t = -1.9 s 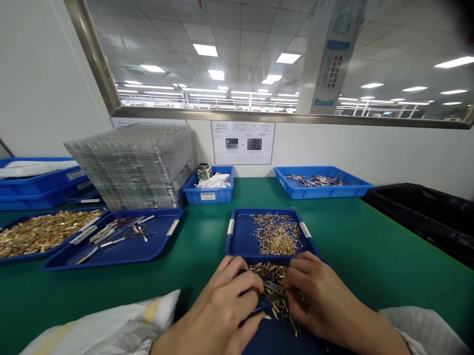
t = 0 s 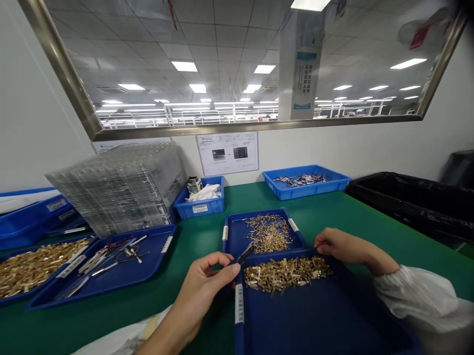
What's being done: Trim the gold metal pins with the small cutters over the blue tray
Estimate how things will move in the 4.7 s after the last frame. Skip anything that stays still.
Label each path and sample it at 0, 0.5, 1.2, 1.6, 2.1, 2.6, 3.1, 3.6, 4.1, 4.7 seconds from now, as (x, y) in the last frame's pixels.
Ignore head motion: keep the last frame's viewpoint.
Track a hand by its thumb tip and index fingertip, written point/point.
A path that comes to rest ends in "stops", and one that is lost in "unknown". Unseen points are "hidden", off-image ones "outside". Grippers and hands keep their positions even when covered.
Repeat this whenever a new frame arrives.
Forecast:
small blue-handled cutters: (237, 262) (227, 262) (236, 256) (241, 270) (249, 278) (250, 285) (248, 283) (248, 283) (251, 286) (252, 290)
large dark blue tray of gold pins: (311, 307) (286, 307) (283, 317) stops
left hand: (240, 266)/(230, 278) (234, 267)/(221, 276) (240, 261)/(236, 266) (242, 281)/(238, 283) (248, 289)/(248, 292) (252, 296)/(255, 297) (250, 292)/(251, 296) (251, 291)/(251, 295) (252, 297)/(251, 301) (253, 297)/(253, 303)
right hand: (320, 252)/(323, 260) (302, 247)/(294, 242) (279, 246)/(271, 251) (280, 259)/(276, 267) (278, 269)/(279, 282) (278, 271)/(270, 285) (273, 269)/(271, 280) (277, 270)/(273, 279) (280, 274)/(277, 281) (275, 272)/(277, 280)

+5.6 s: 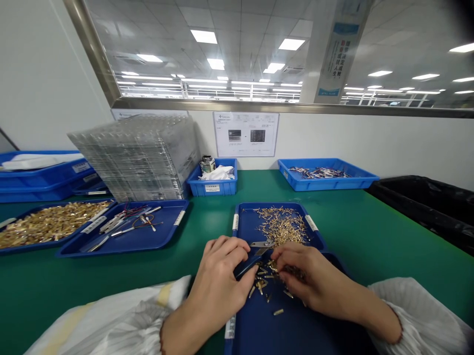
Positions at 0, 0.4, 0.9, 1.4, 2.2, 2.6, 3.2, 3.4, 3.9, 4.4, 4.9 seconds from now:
small blue-handled cutters: (252, 253) (260, 265) (261, 266) (262, 266) (264, 269) (265, 273) (246, 249) (246, 249) (255, 258) (265, 272) (264, 271)
left hand: (252, 263)/(249, 268) (261, 278)/(258, 282) (261, 279)/(260, 281) (266, 279)/(264, 281) (266, 282)/(264, 284) (267, 289)/(264, 292) (249, 257)/(248, 260) (248, 256)/(247, 260) (256, 269)/(252, 273) (265, 285)/(265, 289) (265, 282)/(265, 287)
right hand: (286, 274)/(282, 281) (289, 254)/(275, 260) (288, 254)/(281, 262) (294, 259)/(293, 268) (297, 258)/(301, 268) (296, 270)/(293, 279) (275, 288)/(260, 278) (263, 297)/(252, 294) (289, 258)/(286, 268) (294, 264)/(276, 258) (292, 265)/(287, 273)

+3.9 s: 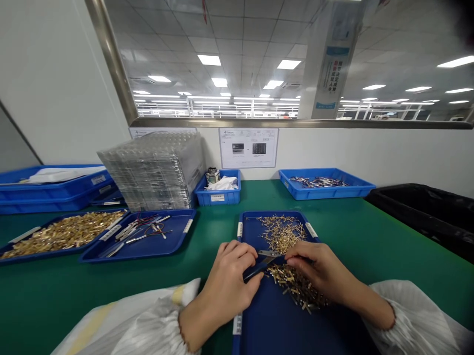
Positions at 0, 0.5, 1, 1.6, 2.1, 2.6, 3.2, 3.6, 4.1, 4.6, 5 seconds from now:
small blue-handled cutters: (259, 261) (268, 273) (268, 273) (270, 272) (272, 278) (272, 278) (263, 265) (263, 267) (268, 275) stops
left hand: (260, 272)/(257, 275) (269, 286)/(269, 289) (269, 283)/(269, 287) (271, 283)/(273, 286) (271, 291)/(269, 295) (273, 291)/(271, 296) (262, 273)/(261, 278) (262, 275)/(260, 279) (268, 288)/(265, 291) stops
right hand: (290, 261)/(288, 270) (295, 267)/(278, 261) (293, 268)/(289, 275) (299, 270)/(297, 276) (302, 276)/(300, 281) (298, 280)/(298, 286) (297, 275)/(294, 280) (298, 274)/(293, 279) (295, 270)/(297, 276) (293, 258)/(304, 264) (294, 265)/(292, 267)

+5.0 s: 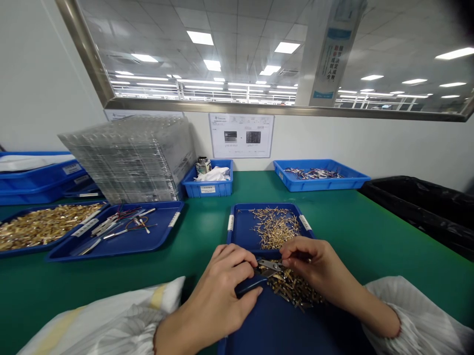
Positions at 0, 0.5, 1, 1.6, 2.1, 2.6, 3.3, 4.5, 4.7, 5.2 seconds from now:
small blue-handled cutters: (258, 273) (258, 272) (260, 273) (262, 279) (261, 279) (252, 265) (258, 276) (262, 280) (264, 284) (255, 265)
left hand: (257, 285)/(255, 288) (258, 284)/(256, 286) (261, 284)/(260, 288) (262, 292)/(260, 297) (262, 289)/(259, 294) (254, 276)/(254, 277) (259, 288)/(254, 293) (262, 294)/(259, 298) (264, 294)/(260, 301) (257, 276)/(257, 280)
right hand: (286, 261)/(284, 264) (284, 259)/(278, 269) (290, 266)/(288, 275) (295, 277)/(290, 282) (289, 268)/(289, 276) (286, 267)/(281, 277) (287, 263)/(282, 275) (295, 278)/(290, 282) (291, 280)/(289, 285) (299, 245)/(291, 238)

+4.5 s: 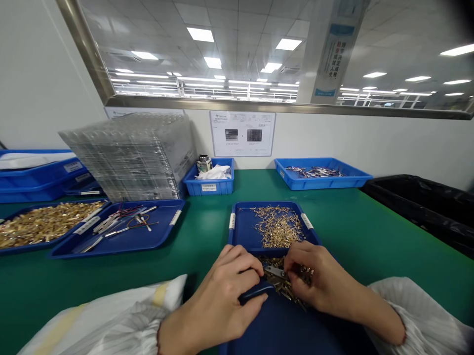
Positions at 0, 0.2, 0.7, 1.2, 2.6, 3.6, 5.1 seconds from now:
small blue-handled cutters: (264, 278) (266, 282) (257, 263) (256, 261) (262, 273) (265, 272) (260, 273)
left hand: (264, 292)/(261, 296) (266, 292)/(262, 299) (259, 275)/(259, 278) (256, 270)/(257, 274) (263, 282)/(263, 287) (265, 287)/(263, 291) (259, 284)/(259, 288)
right hand: (297, 276)/(292, 280) (293, 278)/(291, 283) (301, 244)/(293, 236) (292, 271)/(284, 273) (291, 262)/(283, 269) (297, 267)/(297, 274) (291, 261)/(288, 271)

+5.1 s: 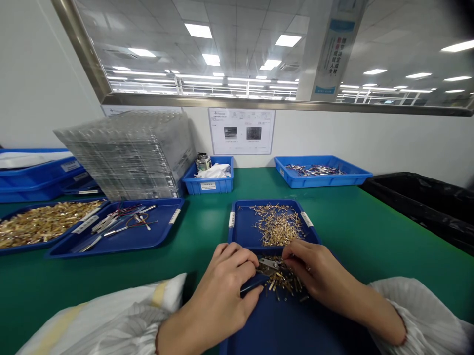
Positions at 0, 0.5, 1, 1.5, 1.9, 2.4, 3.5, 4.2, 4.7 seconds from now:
left hand: (259, 283)/(258, 287) (260, 284)/(260, 288) (259, 283)/(258, 286) (261, 284)/(259, 288) (265, 284)/(265, 288) (266, 292)/(261, 296) (257, 273)/(258, 278) (260, 284)/(259, 286) (262, 286)/(261, 290)
right hand: (291, 259)/(287, 270) (288, 262)/(284, 272) (290, 259)/(280, 264) (289, 261)/(284, 270) (297, 265)/(299, 274) (299, 276)/(294, 280) (300, 276)/(291, 275) (289, 259)/(279, 269) (291, 267)/(271, 267)

